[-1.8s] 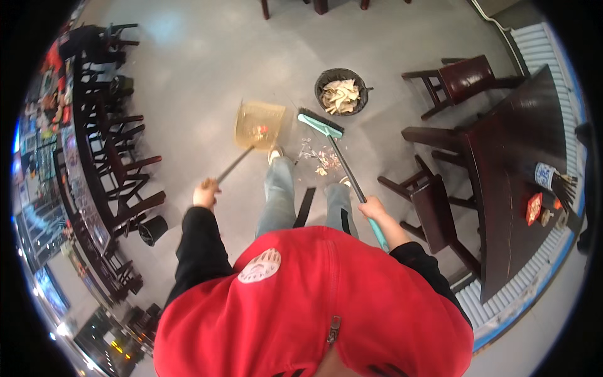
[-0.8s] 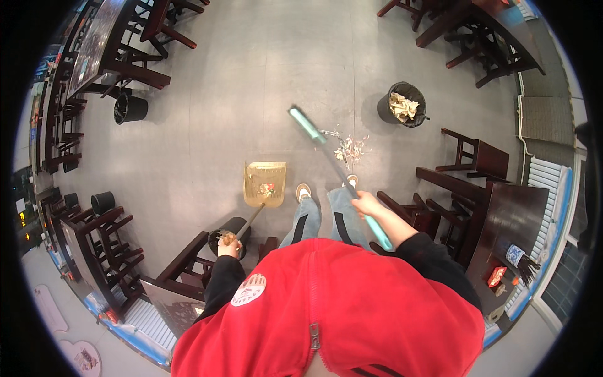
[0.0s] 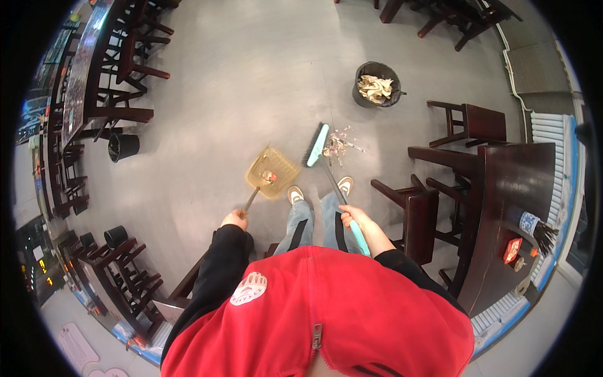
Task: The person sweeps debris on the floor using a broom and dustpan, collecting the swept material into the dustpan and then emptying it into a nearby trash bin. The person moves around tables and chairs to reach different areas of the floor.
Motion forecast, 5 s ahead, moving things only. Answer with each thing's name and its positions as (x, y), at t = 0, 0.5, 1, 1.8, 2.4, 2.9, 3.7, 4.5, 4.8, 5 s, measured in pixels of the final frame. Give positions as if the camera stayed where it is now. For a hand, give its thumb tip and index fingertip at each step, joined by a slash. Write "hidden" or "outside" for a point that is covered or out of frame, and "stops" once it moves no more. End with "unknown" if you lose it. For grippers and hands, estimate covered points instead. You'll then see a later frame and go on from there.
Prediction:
teal broom: (331, 177) (372, 169) (343, 177) (355, 135) (299, 178) (310, 140) (285, 195) (375, 211) (365, 222) (367, 225)
yellow long-handled dustpan: (270, 175) (294, 167) (300, 164) (292, 164) (264, 175) (261, 177) (250, 196) (295, 107) (352, 60) (372, 64)
pile of small litter scraps: (338, 144) (338, 144) (328, 153) (296, 160) (272, 173) (269, 173) (265, 188) (295, 91) (344, 50) (362, 60)
left hand: (244, 214)/(242, 213) (271, 191)/(270, 190) (286, 185)/(285, 184) (261, 200)/(261, 197) (242, 204)/(240, 207) (240, 224)/(239, 222) (244, 221)/(256, 228) (265, 202)/(263, 210) (296, 150)/(292, 151) (311, 136)/(306, 128)
right hand: (342, 206)/(345, 210) (388, 214)/(389, 212) (344, 213)/(345, 216) (367, 165)/(369, 168) (317, 213)/(320, 210) (336, 172)/(337, 170) (326, 225)/(328, 223) (372, 252)/(372, 256) (365, 262)/(366, 263) (365, 267)/(364, 268)

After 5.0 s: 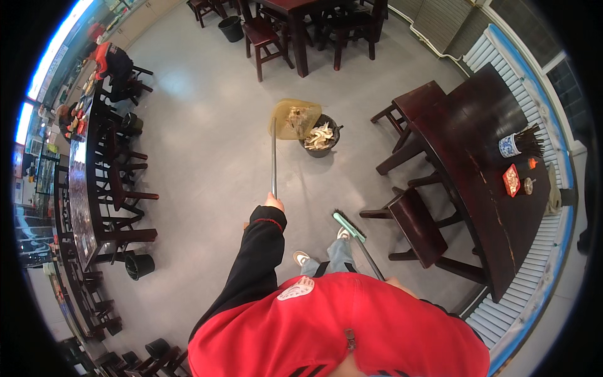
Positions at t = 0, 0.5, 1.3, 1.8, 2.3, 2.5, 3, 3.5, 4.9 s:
teal broom: (363, 249) (382, 240) (342, 215) (301, 167) (289, 103) (306, 84) (360, 65) (405, 46) (469, 79)
yellow long-handled dustpan: (294, 121) (310, 113) (300, 103) (274, 84) (241, 86) (264, 75) (353, 39) (404, 31) (479, 65)
pile of small litter scraps: (297, 120) (319, 131) hidden hidden hidden hidden hidden hidden hidden
left hand: (277, 200)/(272, 196) (285, 194)/(279, 186) (258, 197)/(255, 184) (227, 157)/(228, 155) (203, 124)/(199, 126) (220, 100)/(216, 100) (310, 39)/(309, 41) (374, 18)/(373, 20) (475, 53)/(470, 51)
right hand: (380, 284)/(381, 286) (393, 274)/(395, 278) (352, 248)/(357, 252) (314, 198)/(316, 202) (290, 116)/(290, 120) (302, 96)/(302, 98) (351, 74)/(350, 75) (402, 50)/(401, 51) (463, 72)/(461, 69)

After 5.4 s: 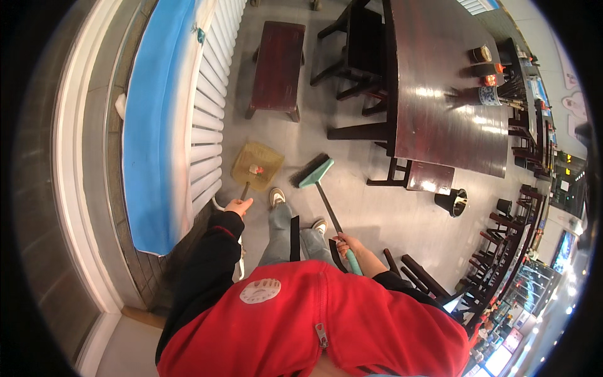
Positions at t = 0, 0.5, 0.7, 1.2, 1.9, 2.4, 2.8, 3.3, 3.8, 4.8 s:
teal broom: (327, 205) (314, 168) (325, 189) (349, 230) (355, 240) (349, 243) (357, 222) (332, 257) (378, 281) (431, 287)
yellow long-handled dustpan: (257, 167) (254, 172) (256, 175) (273, 186) (311, 218) (307, 219) (303, 221) (302, 215) (349, 229) (440, 253)
long thin white wrapper: hidden (321, 192) (321, 192) (321, 192) (321, 192) (290, 204) (276, 190) (259, 173) (296, 174) (383, 206)
left hand: (252, 200)/(245, 206) (246, 201)/(241, 209) (250, 205)/(243, 211) (248, 213)/(246, 212) (282, 234)/(279, 231) (274, 235)/(271, 232) (257, 225)/(256, 223) (259, 219)/(261, 215) (298, 230)/(302, 227) (428, 246)/(427, 244)
right hand: (339, 232)/(335, 238) (326, 186)/(322, 193) (336, 211)/(331, 216) (351, 257)/(349, 259) (343, 269)/(345, 268) (345, 279)/(344, 275) (335, 242)/(334, 240) (319, 291)/(319, 286) (355, 301)/(355, 300) (421, 299)/(419, 299)

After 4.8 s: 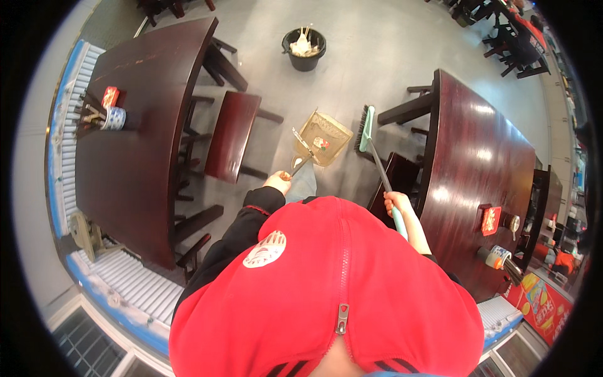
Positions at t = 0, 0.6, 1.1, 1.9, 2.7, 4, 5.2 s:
teal broom: (378, 164) (365, 67) (410, 31) outside outside outside outside
yellow long-handled dustpan: (322, 139) (357, 65) (372, 33) outside outside outside outside
long thin white wrapper: (304, 144) (340, 77) (362, 39) outside outside outside outside
left hand: (289, 182)/(289, 178) (328, 82)/(328, 82) (348, 45)/(347, 46) outside outside outside outside
right hand: (386, 194)/(385, 193) (396, 114)/(390, 112) (436, 65)/(431, 65) outside outside outside outside

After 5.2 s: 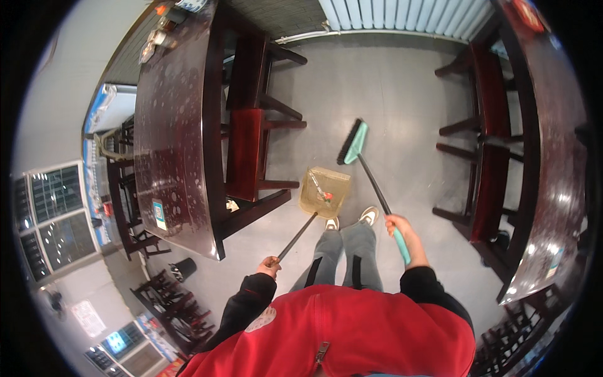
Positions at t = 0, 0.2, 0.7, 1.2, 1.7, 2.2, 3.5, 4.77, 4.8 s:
teal broom: (372, 181) (374, 171) (300, 101) (280, 81) (309, 105) (318, 95) (339, 59) (290, 97) (289, 97)
yellow long-handled dustpan: (324, 193) (322, 177) (313, 165) stops
long thin white wrapper: (317, 185) (316, 169) (306, 159) (304, 157) (308, 159) stops
left hand: (279, 266)/(278, 261) (283, 245)/(283, 240) (278, 199)/(278, 202) (275, 201)/(275, 201) (274, 206)/(274, 206) (269, 201)/(268, 202) (273, 210)/(273, 210) (207, 90)/(195, 75) (207, 90)/(195, 75)
right hand: (385, 215)/(388, 220) (389, 213)/(390, 213) (328, 124)/(329, 122) (284, 92)/(282, 97) (317, 126)/(320, 130) (329, 120)/(332, 125) (359, 75)/(361, 74) (329, 107)/(325, 102) (324, 105)/(319, 100)

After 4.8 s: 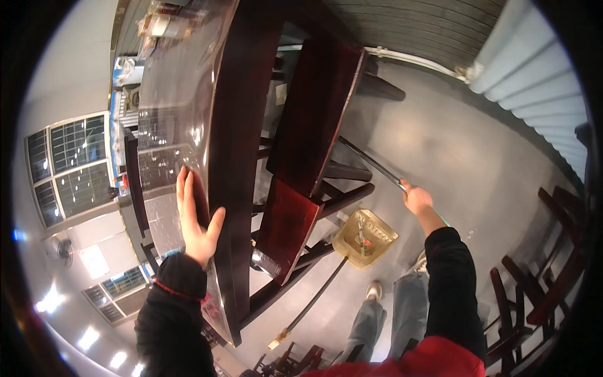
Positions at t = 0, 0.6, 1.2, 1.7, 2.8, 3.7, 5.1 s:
teal broom: (366, 157) (355, 149) (469, 264) (428, 174) (437, 346) (425, 344) (406, 365)
pale square paper napkin: (281, 93) (421, 153) (465, 182) (487, 253) stops
left hand: (220, 209)/(191, 174) (221, 215)/(189, 175) (220, 209)/(194, 175) (221, 203)/(196, 174) (277, 344)/(271, 321) (290, 310)/(289, 302) (293, 299)/(295, 293)
right hand: (408, 196)/(405, 182) (376, 169)/(377, 159) (475, 351)/(484, 342) (463, 245)/(466, 234) outside outside outside

